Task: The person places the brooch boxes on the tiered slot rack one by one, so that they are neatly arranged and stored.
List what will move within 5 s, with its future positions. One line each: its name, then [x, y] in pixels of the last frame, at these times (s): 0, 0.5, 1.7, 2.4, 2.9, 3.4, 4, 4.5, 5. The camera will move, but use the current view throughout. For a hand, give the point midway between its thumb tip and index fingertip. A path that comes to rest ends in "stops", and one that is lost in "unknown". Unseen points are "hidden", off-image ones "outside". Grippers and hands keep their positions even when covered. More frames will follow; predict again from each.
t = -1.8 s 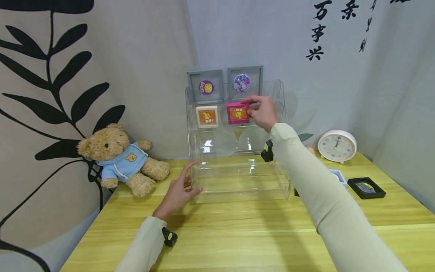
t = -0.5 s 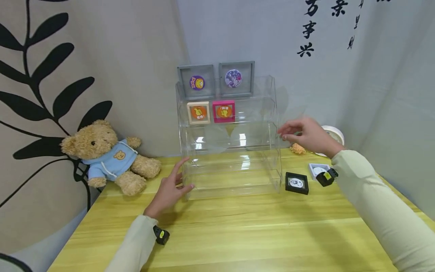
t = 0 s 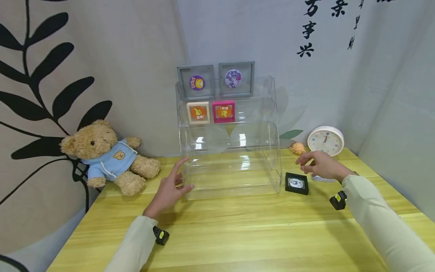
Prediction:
black brooch box with white badge: [296, 184] [297, 183] [297, 175] [303, 146] [280, 120] [253, 99] [248, 103] [247, 106] [245, 110]
right hand: [294, 166] [297, 178] [294, 166] [303, 140] [281, 115] [254, 96] [249, 101] [248, 101] [251, 103]

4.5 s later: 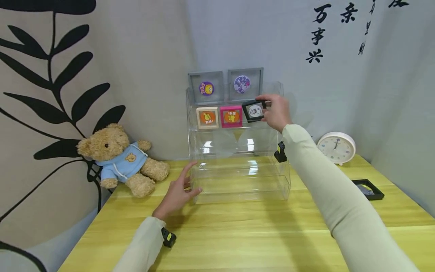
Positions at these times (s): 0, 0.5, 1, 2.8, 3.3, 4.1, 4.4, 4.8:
black brooch box with dark blue and yellow badge: [367, 190] [367, 190] hidden [363, 191] [349, 178] [304, 162] [288, 156] [267, 145]
right hand: [256, 106] [259, 107] [287, 110] [366, 191] [345, 177] [304, 152] [290, 148] [270, 139]

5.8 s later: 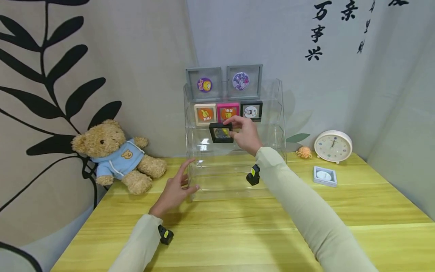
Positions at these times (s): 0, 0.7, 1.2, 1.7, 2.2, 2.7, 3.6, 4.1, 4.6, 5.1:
black brooch box with dark blue and yellow badge: [222, 133] [214, 139] stops
pale lavender brooch box with white badge: [325, 176] [325, 176] [325, 176] [325, 176] [325, 176] [325, 176] [327, 175] [326, 174] [320, 171] [314, 160]
right hand: [222, 129] [215, 135] [225, 135] [263, 142] [304, 151] [316, 169] [324, 177] [321, 175] [315, 170] [312, 159]

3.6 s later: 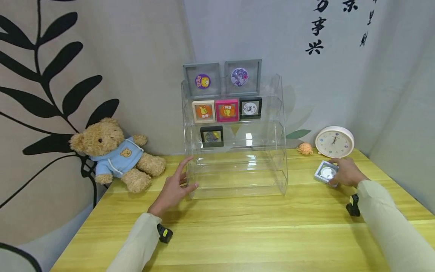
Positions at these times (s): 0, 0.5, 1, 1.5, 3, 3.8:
pale lavender brooch box with white badge: [327, 173] [327, 172] [320, 168] [314, 157] [276, 136] hidden
right hand: [325, 174] [322, 172] [316, 168] [312, 156] [277, 135] unknown

